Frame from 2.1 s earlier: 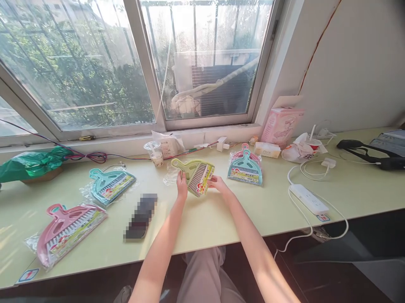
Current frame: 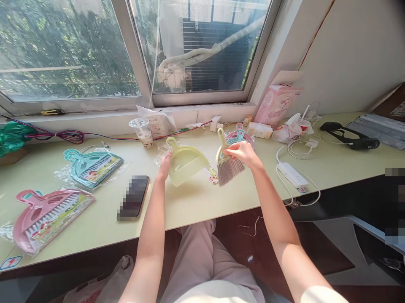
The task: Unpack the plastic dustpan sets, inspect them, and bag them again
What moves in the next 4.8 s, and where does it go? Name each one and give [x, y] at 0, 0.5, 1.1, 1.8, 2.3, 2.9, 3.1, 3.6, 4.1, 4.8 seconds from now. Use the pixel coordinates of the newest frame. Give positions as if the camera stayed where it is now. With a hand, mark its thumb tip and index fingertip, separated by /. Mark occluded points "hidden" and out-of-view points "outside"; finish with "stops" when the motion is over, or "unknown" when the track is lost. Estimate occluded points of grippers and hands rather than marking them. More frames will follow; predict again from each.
green plastic dustpan: [187, 163] [196, 180] [196, 180] [196, 180] [195, 180] [189, 169] [189, 169] [190, 169] [191, 170] [181, 155]
green brush with grey bristles: [227, 162] [229, 185] [233, 183] [233, 183] [232, 184] [190, 169] [189, 169] [191, 170] [191, 170] [181, 155]
colorful paper label: [212, 173] [212, 173] [212, 173] [212, 173] [212, 173] [212, 173] [212, 173] [212, 173] [212, 173] [208, 162]
left hand: [172, 151]/[176, 154] [189, 162]/[188, 166] [167, 154]/[171, 158] [165, 154]/[169, 158] [189, 166]/[189, 168] [181, 156]/[186, 158] [184, 159]/[185, 157] [187, 159]/[188, 156] [186, 160]/[186, 156] [177, 154]/[173, 151]
right hand: [223, 151]/[228, 155] [224, 173]/[230, 176] [257, 163]/[257, 165] [250, 165]/[250, 166] [234, 173]/[234, 173] [195, 156]/[193, 157] [194, 156]/[193, 156] [185, 157]/[188, 154] [193, 152]/[194, 152] [207, 157]/[206, 150]

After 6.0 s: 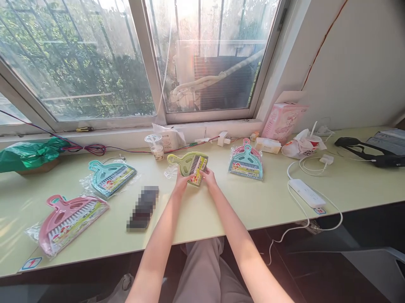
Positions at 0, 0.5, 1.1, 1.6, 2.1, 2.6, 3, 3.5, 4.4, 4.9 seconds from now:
green plastic dustpan: [191, 166] [206, 163] [201, 174] [199, 167] [208, 161] [208, 162] [196, 166] stops
green brush with grey bristles: [191, 165] [206, 163] [200, 173] [198, 167] [207, 161] [207, 161] [196, 165] stops
colorful paper label: [199, 170] [211, 167] [206, 173] [202, 171] [210, 168] [210, 169] [198, 171] [195, 175] stops
clear plastic bag: [171, 171] [176, 172] [174, 169] [183, 158] [202, 160] [205, 163] [193, 169] [192, 172] [195, 170] [195, 171]
left hand: [195, 173]/[187, 162] [179, 171]/[179, 174] [179, 172]/[179, 174] [189, 167]/[181, 159] [202, 171]/[202, 168] [204, 172]/[204, 169] [193, 174]/[193, 172] [188, 176]/[191, 173] [190, 178]/[191, 175] [189, 179]/[189, 176]
right hand: [200, 170]/[203, 167] [212, 168]/[215, 167] [207, 175]/[209, 171] [202, 172]/[204, 172] [211, 169]/[213, 169] [211, 171]/[213, 170] [202, 170]/[201, 172] [206, 172]/[205, 172] [204, 171]/[204, 170] [205, 173]/[205, 177]

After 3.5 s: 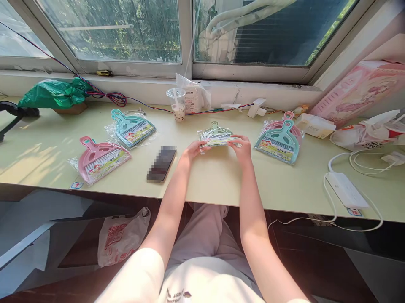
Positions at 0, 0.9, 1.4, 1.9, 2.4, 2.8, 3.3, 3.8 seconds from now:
green plastic dustpan: [216, 136] [218, 135] [217, 136] [218, 132] [219, 134] [218, 133] [223, 133] [225, 132]
green brush with grey bristles: [216, 136] [218, 134] [217, 136] [218, 132] [218, 134] [218, 133] [223, 133] [225, 132]
clear plastic bag: [215, 138] [217, 136] [217, 138] [218, 134] [218, 136] [217, 136] [222, 135] [224, 134]
left hand: [207, 142]/[210, 140] [209, 145]/[211, 142] [208, 145]/[208, 143] [209, 145]/[211, 142] [210, 145]/[211, 144] [209, 145]/[211, 142] [211, 147]/[214, 139] [215, 138]/[214, 135]

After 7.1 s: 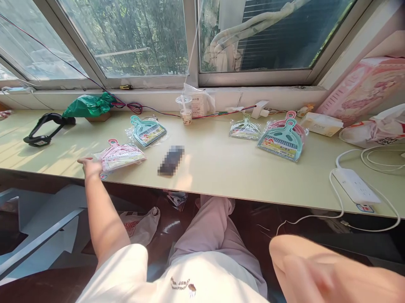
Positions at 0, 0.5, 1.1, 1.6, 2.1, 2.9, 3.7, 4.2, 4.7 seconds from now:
pink plastic dustpan: [140, 137] [160, 116] [214, 125] [213, 125] [212, 124] [221, 126] [211, 131] [208, 137] [224, 128]
pink brush with white bristles: [141, 137] [163, 117] [215, 125] [215, 126] [213, 125] [221, 128] [212, 132] [210, 137] [225, 130]
colorful paper label: [146, 145] [172, 124] [216, 135] [213, 135] [224, 130] [228, 146] stops
clear plastic bag: [139, 140] [161, 118] [213, 126] [212, 126] [214, 125] [222, 126] [206, 116] [197, 115] [130, 127]

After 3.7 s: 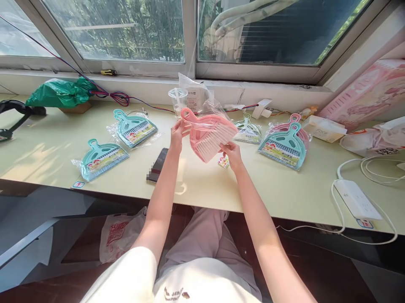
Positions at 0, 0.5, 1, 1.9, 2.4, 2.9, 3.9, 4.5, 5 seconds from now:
pink plastic dustpan: [210, 135] [206, 143] [224, 132] [217, 128] [221, 138] [193, 139] [211, 158] [211, 158] [205, 149]
pink brush with white bristles: [211, 136] [208, 143] [225, 134] [220, 127] [218, 142] [261, 147] [252, 176] [252, 176] [243, 174]
clear plastic bag: [206, 120] [193, 118] [107, 128] stops
left hand: [184, 119]/[188, 119] [184, 127]/[180, 122] [93, 126]/[71, 124] [217, 139]/[211, 126] [211, 135]/[217, 127] [185, 131]/[188, 131] [188, 139]/[193, 142] [197, 141]/[196, 143] [196, 139]/[196, 137]
right hand: [221, 144]/[220, 144] [220, 148]/[217, 147] [233, 141]/[232, 141] [219, 130]/[217, 129] [221, 133]/[221, 136] [262, 141]/[258, 143] [289, 164]/[282, 166] [268, 164]/[267, 162] [247, 161]/[246, 158]

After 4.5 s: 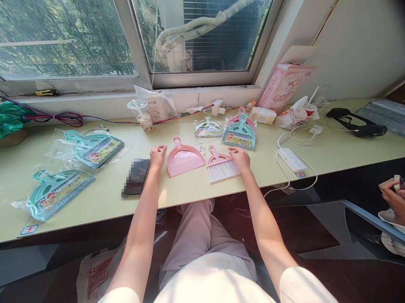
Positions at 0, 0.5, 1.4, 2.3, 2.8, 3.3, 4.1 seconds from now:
pink plastic dustpan: [184, 159] [176, 152] [179, 154] [172, 146] [174, 150] [176, 149] [175, 143]
pink brush with white bristles: [221, 165] [211, 164] [179, 155] [172, 147] [175, 150] [175, 147] [175, 142]
colorful paper label: [202, 151] hidden hidden [199, 173] [199, 186] [173, 152] [182, 148]
left hand: [166, 147]/[167, 149] [165, 145]/[166, 143] [172, 148]/[175, 146] [167, 146]/[167, 142] [169, 148]/[170, 143] [170, 148]/[171, 144] [176, 150]/[170, 138]
right hand: [230, 151]/[230, 150] [211, 152]/[211, 150] [175, 140]/[176, 139] [204, 191]/[200, 171] [215, 176]/[206, 173] [182, 157]/[174, 153] [184, 151]/[184, 149]

